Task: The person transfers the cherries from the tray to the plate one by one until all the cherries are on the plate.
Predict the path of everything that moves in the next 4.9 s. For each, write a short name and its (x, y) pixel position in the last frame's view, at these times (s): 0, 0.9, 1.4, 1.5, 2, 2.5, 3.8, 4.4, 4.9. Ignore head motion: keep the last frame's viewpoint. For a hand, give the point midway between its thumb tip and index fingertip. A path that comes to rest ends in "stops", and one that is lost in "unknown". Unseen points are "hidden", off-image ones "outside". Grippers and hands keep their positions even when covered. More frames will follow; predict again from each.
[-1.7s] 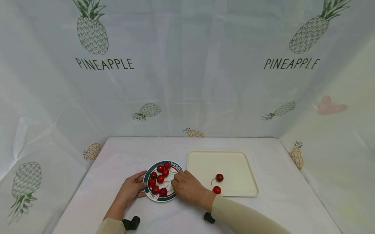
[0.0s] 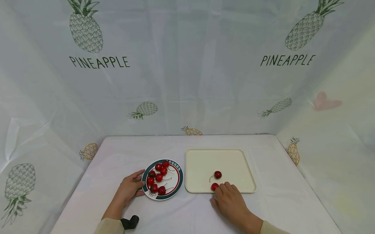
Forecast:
bright red cherry: (214, 187) (216, 185) (213, 187) (213, 186) (210, 178) (202, 174) (173, 177) (167, 179) (167, 180)
right hand: (218, 201) (229, 195) (228, 192) (228, 190) (225, 183) (216, 180) (185, 180) (178, 182) (178, 182)

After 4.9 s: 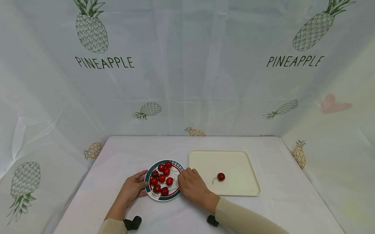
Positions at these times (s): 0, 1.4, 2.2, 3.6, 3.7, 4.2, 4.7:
right hand: (181, 183) (213, 183) (236, 182) (235, 176) (234, 177) (234, 180) (230, 177)

